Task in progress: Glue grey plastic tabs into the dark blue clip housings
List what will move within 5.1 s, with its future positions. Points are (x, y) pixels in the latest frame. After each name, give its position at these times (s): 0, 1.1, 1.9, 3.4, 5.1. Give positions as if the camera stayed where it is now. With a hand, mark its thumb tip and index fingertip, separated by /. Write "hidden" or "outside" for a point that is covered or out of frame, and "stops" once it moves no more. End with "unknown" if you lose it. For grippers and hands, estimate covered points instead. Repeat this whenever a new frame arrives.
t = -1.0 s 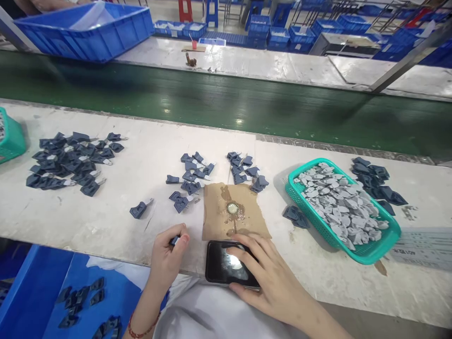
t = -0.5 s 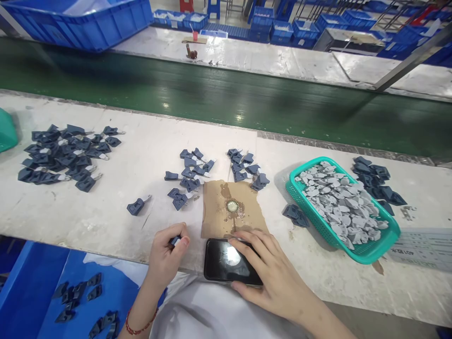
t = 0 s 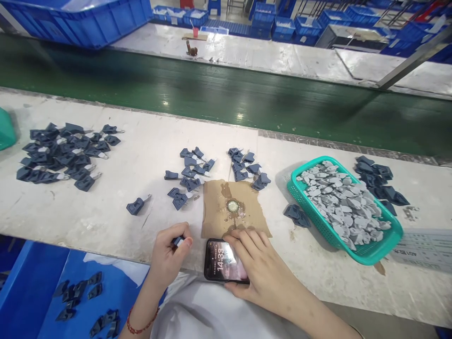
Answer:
dark blue clip housing: (177, 242) (171, 236) hidden hidden hidden
loose bunch of blue clips with grey tabs: (189, 175) (189, 175) (183, 174) (95, 161) hidden
small bunch of blue clips with grey tabs: (246, 167) (246, 167) (241, 161) (139, 154) (139, 154)
left hand: (191, 233)/(182, 252) (183, 226)/(177, 243) (183, 208)/(173, 201) (119, 167)/(84, 148) unknown
right hand: (224, 281)/(223, 241) (246, 204)/(254, 176) (231, 172)/(244, 146) (221, 168)/(222, 151) (145, 238)/(144, 211)

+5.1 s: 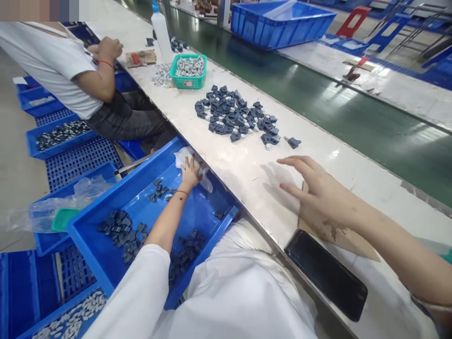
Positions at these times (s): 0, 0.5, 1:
bunch of dark blue clip housings: (186, 252) (186, 252) (177, 250)
right hand: (278, 182)/(274, 166) (194, 232)/(199, 222) unknown

